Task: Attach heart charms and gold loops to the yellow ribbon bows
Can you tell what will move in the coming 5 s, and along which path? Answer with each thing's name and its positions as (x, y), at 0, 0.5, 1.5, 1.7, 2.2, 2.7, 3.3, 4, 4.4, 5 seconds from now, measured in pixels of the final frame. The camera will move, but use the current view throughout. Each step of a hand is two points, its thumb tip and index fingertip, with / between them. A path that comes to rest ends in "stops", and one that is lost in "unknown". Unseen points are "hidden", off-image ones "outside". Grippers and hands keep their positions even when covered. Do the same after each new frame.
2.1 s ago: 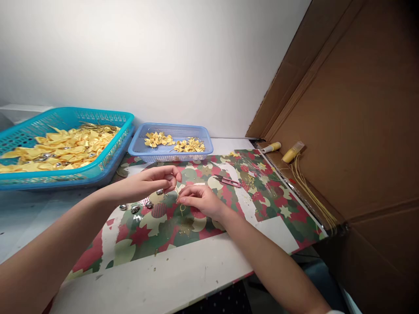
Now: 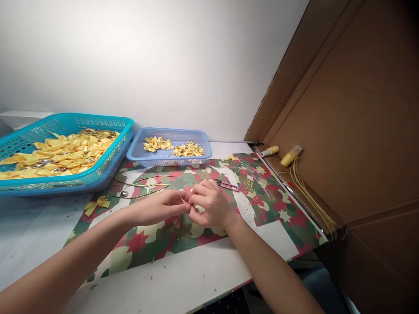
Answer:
sewing needle with thread: (188, 204) (188, 202) (188, 200) (188, 199) (188, 199) (188, 199) (187, 200) (186, 202) (189, 202) (184, 195)
left hand: (193, 206)/(186, 214) (189, 200)/(179, 209) (189, 194)/(182, 205) (186, 195)/(179, 204) (186, 194)/(179, 205) (185, 194)/(176, 204) (185, 194)/(177, 205) (187, 198)/(180, 208) (186, 204)/(175, 209) (183, 191)/(173, 200)
right hand: (190, 205)/(191, 208) (193, 202)/(192, 205) (193, 206)/(193, 202) (193, 204)/(193, 201) (194, 200)/(195, 204) (195, 202)/(195, 203) (194, 200)/(194, 204) (189, 204)/(190, 208) (195, 202)/(197, 205) (220, 186)/(225, 186)

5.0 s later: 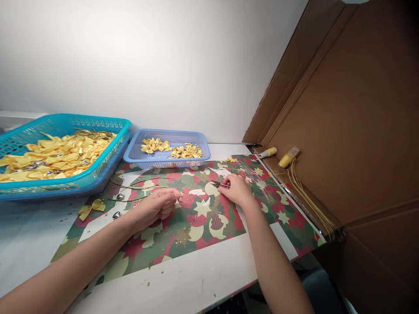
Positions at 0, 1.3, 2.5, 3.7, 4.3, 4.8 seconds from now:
pink thread snips: (221, 185) (185, 190) (189, 189) (220, 188) stops
sewing needle with thread: (182, 198) (179, 186) (182, 189) (204, 224) hidden hidden
left hand: (181, 194)/(171, 202) (178, 185)/(178, 189) (182, 187)/(181, 194) (197, 223)/(200, 233) (209, 251)/(208, 259) (113, 209)/(117, 212)
right hand: (219, 188)/(224, 188) (187, 190)/(189, 198) (189, 188)/(191, 194) (171, 214)/(171, 216) unknown

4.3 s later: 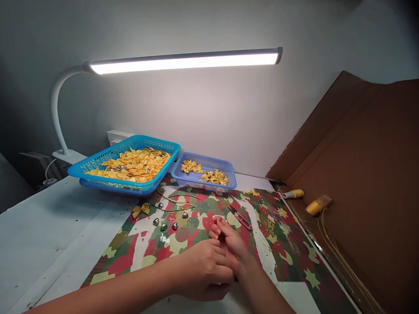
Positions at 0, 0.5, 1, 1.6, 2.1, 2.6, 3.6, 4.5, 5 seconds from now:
yellow ribbon bow: (141, 209) (143, 211) (145, 213) (193, 213) (207, 226) (203, 224) (203, 228) (205, 231) (206, 232)
left hand: (230, 284)/(228, 293) (159, 214)/(159, 217) (144, 215)/(142, 212) (194, 213)/(184, 218) (205, 224)/(200, 226) (202, 227)/(199, 220) (201, 233)/(199, 223) (203, 235)/(203, 227) (204, 233)/(203, 226)

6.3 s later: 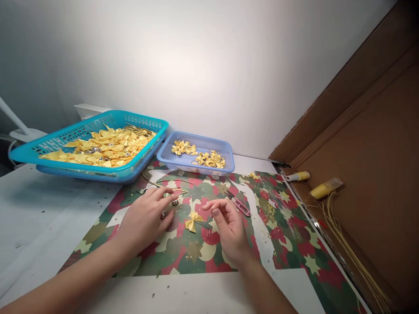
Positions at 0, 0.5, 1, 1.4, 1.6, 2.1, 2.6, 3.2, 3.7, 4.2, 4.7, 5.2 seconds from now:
silver heart charm: (175, 202) (181, 209) (189, 218) (190, 220) (192, 223) (198, 225) (204, 228) hidden hidden hidden hidden hidden
left hand: (177, 209)/(182, 203) (180, 205)/(184, 205) (192, 221)/(195, 220) (194, 226)/(198, 214) (192, 221)/(195, 215) (191, 222)/(190, 227) (195, 226)/(189, 224) (194, 220)/(192, 219) (194, 223)/(189, 229) (192, 223)/(191, 230) (189, 226)/(190, 232) (187, 227)/(186, 236)
right hand: (214, 207)/(208, 211) (198, 216)/(196, 217) (196, 222)/(192, 229) (196, 222)/(193, 221) (197, 221)/(194, 219) (194, 224)/(189, 229) (204, 215)/(199, 220) (203, 222)/(210, 238) (199, 227)/(208, 241) (200, 227)/(208, 241) (199, 227)/(207, 241) (199, 225)/(200, 241)

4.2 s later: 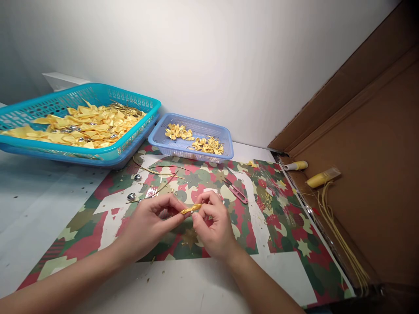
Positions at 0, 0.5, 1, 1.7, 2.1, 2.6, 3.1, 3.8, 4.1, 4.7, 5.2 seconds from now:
yellow ribbon bow: (191, 209) (191, 210) (192, 211) (191, 206) (190, 207) (193, 206) (190, 208) (190, 210) (194, 208) (194, 215) (190, 225)
silver heart charm: hidden hidden hidden hidden hidden hidden (190, 213) (191, 213) (192, 213) (190, 216) (191, 222)
sewing needle with thread: hidden hidden hidden hidden hidden hidden hidden (194, 206) (215, 195) (210, 200) (205, 208)
left hand: (187, 211)/(186, 218) (184, 213)/(185, 220) (182, 215)/(181, 224) (182, 214)/(184, 224) (184, 213)/(183, 225) (183, 209)/(184, 217) (179, 209)/(184, 212) (183, 212)/(186, 220) (185, 208)/(186, 218) (193, 211)/(191, 215) (194, 219)/(190, 222)
right hand: (196, 215)/(205, 229) (195, 215)/(203, 229) (195, 213)/(196, 229) (192, 212)/(183, 220) (197, 212)/(189, 215) (197, 211)/(190, 204) (186, 218)/(189, 210) (194, 206)/(193, 213) (227, 185)/(224, 191) (224, 180)/(226, 189) (219, 182)/(222, 191)

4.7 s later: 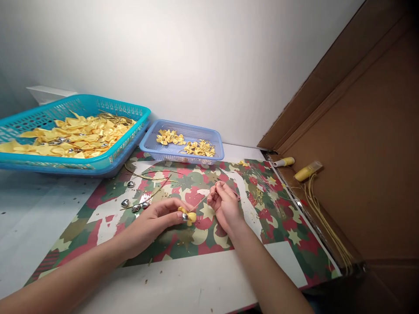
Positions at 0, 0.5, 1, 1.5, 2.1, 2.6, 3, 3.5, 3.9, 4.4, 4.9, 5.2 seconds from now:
yellow ribbon bow: (188, 215) (185, 225) (182, 223) (185, 226) (194, 236) (195, 229) stops
silver heart charm: (185, 216) (185, 222) (180, 222) (183, 226) (191, 238) (194, 234) stops
thin gold cord: (156, 192) (156, 192) (156, 192) (156, 192) (156, 192) (160, 187) (165, 179) (176, 192) (183, 197) (191, 211) (182, 220) (186, 220)
sewing needle with thread: (203, 200) (198, 208) (198, 207) (202, 203) (201, 204) (200, 201) (200, 202) (200, 204) stops
left hand: (186, 211)/(185, 215) (187, 217)/(184, 222) (190, 227)/(186, 221) (190, 229)/(192, 226) (191, 240)/(201, 230) (151, 195)/(145, 200) (156, 182)/(154, 189) (169, 197)/(167, 201) (170, 203)/(167, 212) (185, 214)/(178, 223) (181, 216)/(178, 221) (183, 217)/(184, 221)
right hand: (215, 180)/(218, 188) (211, 182)/(215, 191) (210, 183)/(215, 190) (213, 181)/(216, 188) (205, 186)/(204, 190) (200, 180)/(197, 180) (177, 183)/(169, 174) (188, 194)/(190, 198) (207, 202)/(201, 206) (205, 210)/(197, 213) (191, 211)/(194, 211) (195, 211)/(197, 212)

